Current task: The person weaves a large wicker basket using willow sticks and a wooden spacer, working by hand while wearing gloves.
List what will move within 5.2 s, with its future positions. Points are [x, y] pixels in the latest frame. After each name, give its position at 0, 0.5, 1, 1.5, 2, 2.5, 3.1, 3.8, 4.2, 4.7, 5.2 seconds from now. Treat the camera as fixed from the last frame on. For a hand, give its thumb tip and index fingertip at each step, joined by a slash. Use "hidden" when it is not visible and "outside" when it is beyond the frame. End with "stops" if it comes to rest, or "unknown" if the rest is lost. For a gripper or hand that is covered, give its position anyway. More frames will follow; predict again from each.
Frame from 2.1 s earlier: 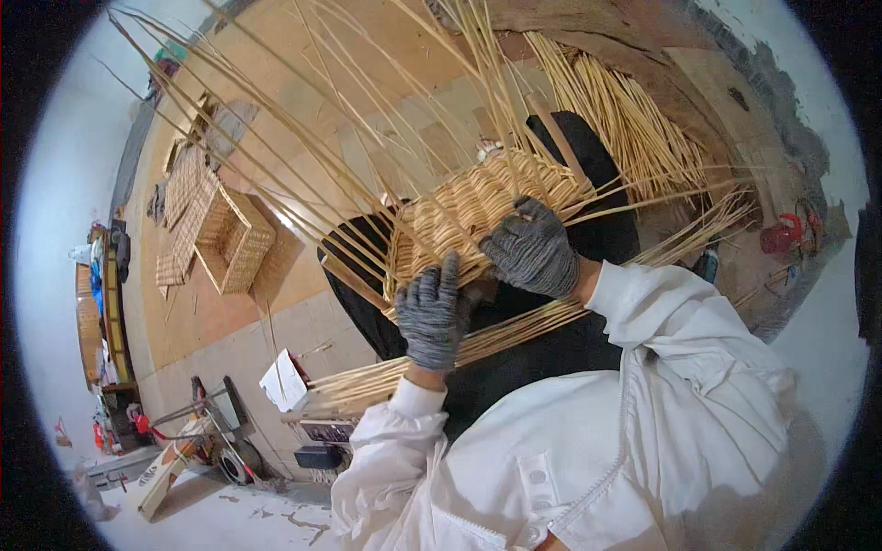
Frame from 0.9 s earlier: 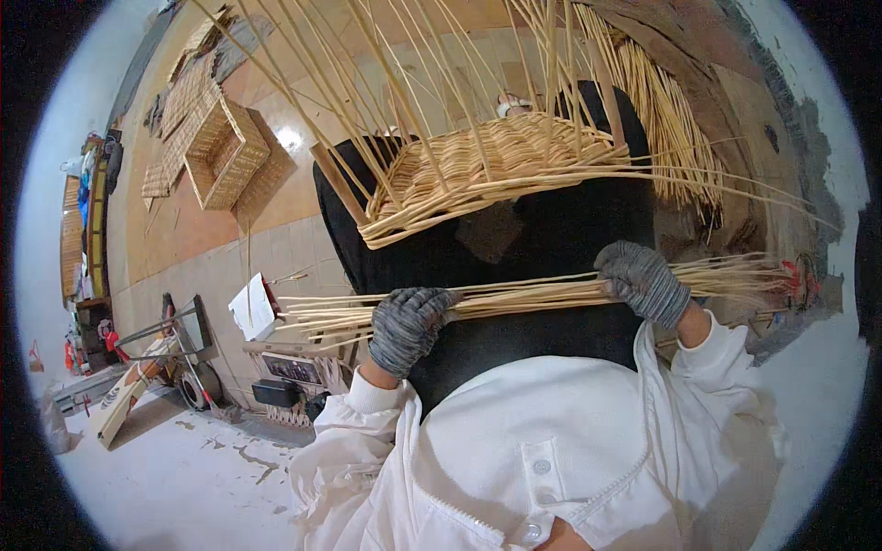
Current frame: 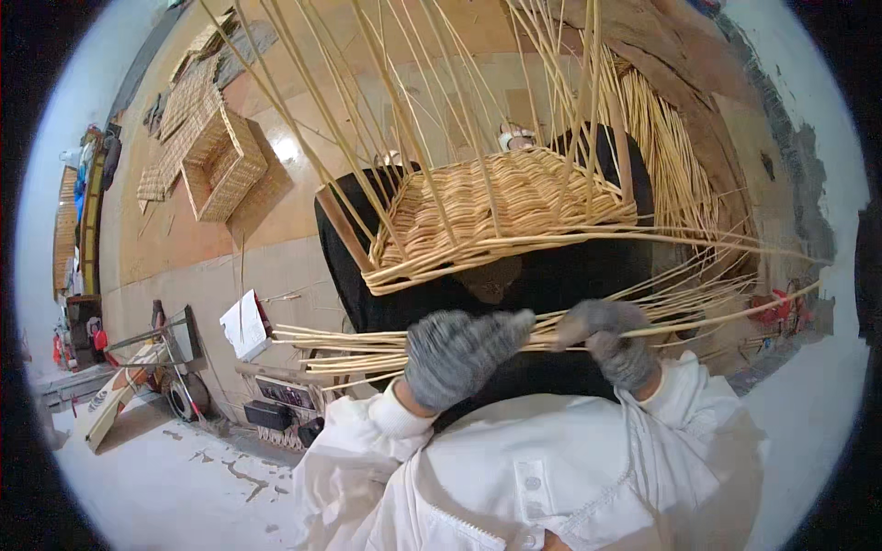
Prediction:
unfinished wicker basket with upright stakes: [493, 214] [491, 210] [478, 207] [481, 211] [495, 209] [478, 204] [502, 202] [497, 205] [515, 203] [495, 207] [489, 211]
single willow stick: [661, 329] [617, 263] [579, 336] [565, 259] [644, 202] [651, 230] [649, 213] [642, 201] [670, 151] hidden hidden
left hand: [468, 320]/[481, 298] [490, 288]/[502, 271] [482, 343]/[485, 329] [428, 294]/[393, 238] [461, 260]/[447, 227] [486, 224]/[476, 215] [515, 177]/[507, 183] [526, 206]/[511, 195] [533, 206]/[505, 176] [516, 235]/[531, 200] [536, 73]/[553, 53]
right hand: [663, 306]/[631, 291] [641, 291]/[618, 272] [535, 332]/[531, 316] [525, 260]/[507, 265] [603, 207]/[609, 206] [482, 211]/[492, 119] [561, 223]/[567, 209] [556, 115]/[549, 87] [609, 198]/[632, 151] [568, 207]/[566, 171] [565, 219]/[573, 184]

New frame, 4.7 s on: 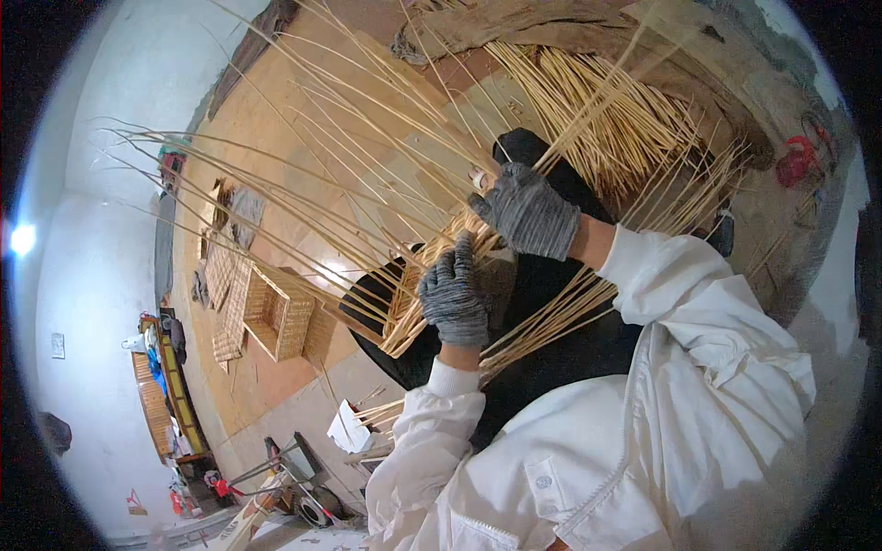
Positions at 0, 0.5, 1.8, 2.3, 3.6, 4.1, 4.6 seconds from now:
unfinished wicker basket with upright stakes: [448, 255] [449, 259] [447, 260] [454, 254] [452, 256] [466, 255] [422, 186]
left hand: [470, 267]/[460, 238] [403, 154]/[406, 131] [320, 211]/[315, 209] [426, 246]/[413, 220] [545, 214]/[499, 184] [373, 329]/[374, 307] [294, 258]/[310, 263]
right hand: [497, 223]/[478, 200] [502, 233]/[490, 204] [508, 233]/[501, 210] [510, 225]/[503, 212] [482, 161]/[470, 129] [518, 189]/[520, 171] [455, 57]/[481, 54]

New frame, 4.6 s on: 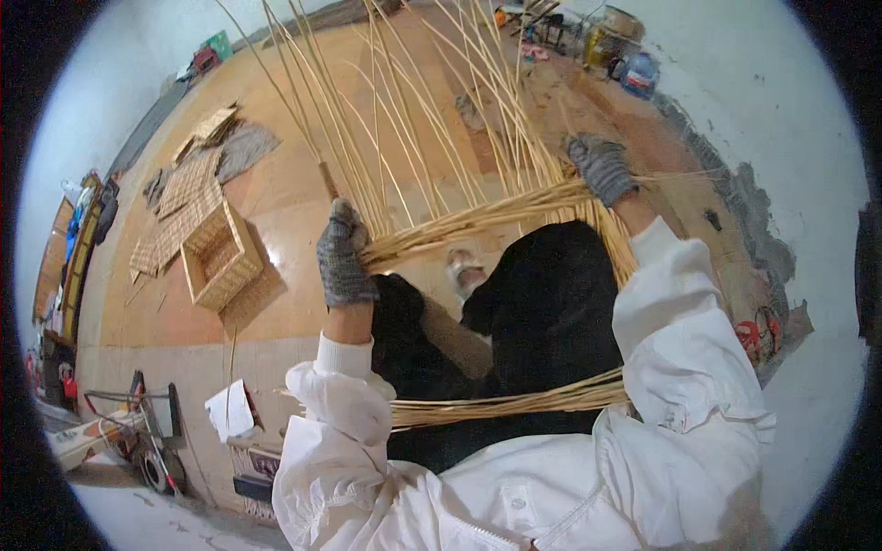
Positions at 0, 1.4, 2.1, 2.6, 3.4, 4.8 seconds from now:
unfinished wicker basket with upright stakes: [475, 220] [403, 242] [450, 280] [444, 301] [413, 306] [460, 297]
left hand: [343, 209]/[355, 224] [500, 241]/[494, 250] [360, 349]/[377, 327] [373, 326]/[385, 325] [381, 366]/[393, 332] [384, 343]/[385, 334]
right hand: [566, 144]/[577, 152] [536, 283]/[539, 264] [516, 320]/[514, 301] [508, 325]/[508, 300] [419, 407]/[390, 407] [389, 273]/[385, 245]

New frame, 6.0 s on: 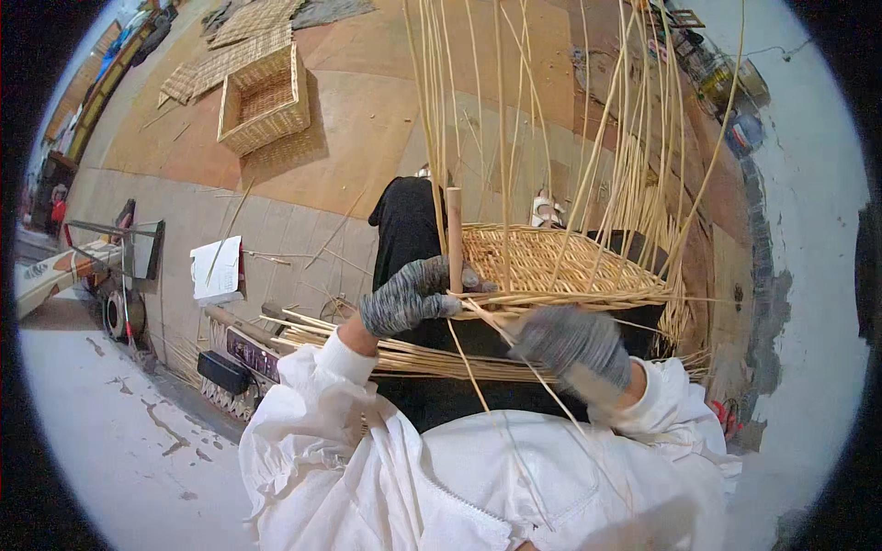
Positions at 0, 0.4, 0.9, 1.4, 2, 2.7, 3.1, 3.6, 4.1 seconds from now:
unfinished wicker basket with upright stakes: [558, 269] [555, 268] [578, 271] [568, 277] [564, 271] [557, 270] [558, 260] [559, 262] [569, 263]
left hand: [465, 311]/[478, 282] [494, 292]/[467, 289] [489, 282]/[463, 283] [491, 276]/[465, 285] [464, 322]/[454, 257] [543, 320]/[551, 269] [554, 305]/[559, 251] [550, 308]/[561, 247] [552, 301]/[554, 251]
right hand: [519, 355]/[509, 340] [620, 269]/[615, 265] [501, 220]/[525, 137] [523, 316]/[546, 262] [526, 331]/[547, 293] [584, 254]/[587, 234] [658, 322]/[661, 299] [625, 304]/[598, 296] [644, 302]/[637, 298]

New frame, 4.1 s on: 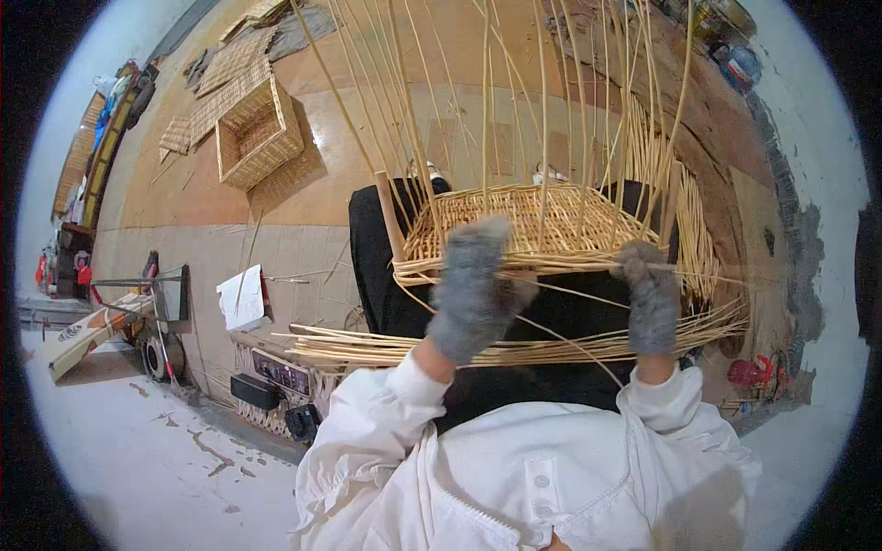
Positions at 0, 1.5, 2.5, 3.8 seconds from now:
unfinished wicker basket with upright stakes: [531, 231] [519, 215] [506, 215] [556, 236]
left hand: [526, 276]/[503, 222] [424, 284]/[407, 257] [428, 281]/[413, 261] [383, 222]/[394, 222]
right hand: [635, 260]/[629, 256] [594, 265]/[586, 254] [583, 260]/[569, 248] [599, 260]/[569, 281]

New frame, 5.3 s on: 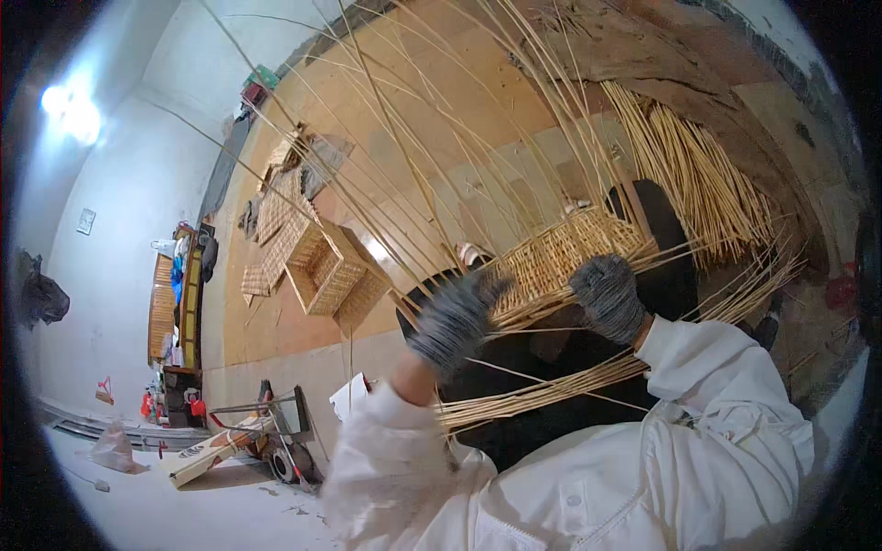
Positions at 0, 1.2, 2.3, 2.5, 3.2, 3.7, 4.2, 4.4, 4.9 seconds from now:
unfinished wicker basket with upright stakes: [551, 264] [537, 277] [538, 276] [526, 286] [525, 282] [537, 280] stops
bundle of willow sticks: [551, 391] [551, 391] [551, 391] [551, 391] [551, 391] [600, 376] [613, 363] [610, 369] [581, 371]
left hand: [485, 300]/[496, 265] [488, 259]/[492, 233] [555, 287]/[547, 275] [557, 273]/[546, 272] [575, 292]/[557, 272] [538, 399]/[538, 382] [554, 380]/[555, 370] [573, 379]/[572, 370] [567, 415]/[578, 397]
right hand: [569, 310]/[577, 282] [562, 311]/[570, 281] [598, 243]/[588, 239] [522, 212]/[502, 188] [608, 278]/[602, 255] [662, 346]/[657, 338] [687, 331]/[688, 326] [636, 373]/[634, 372] [686, 353]/[671, 360]

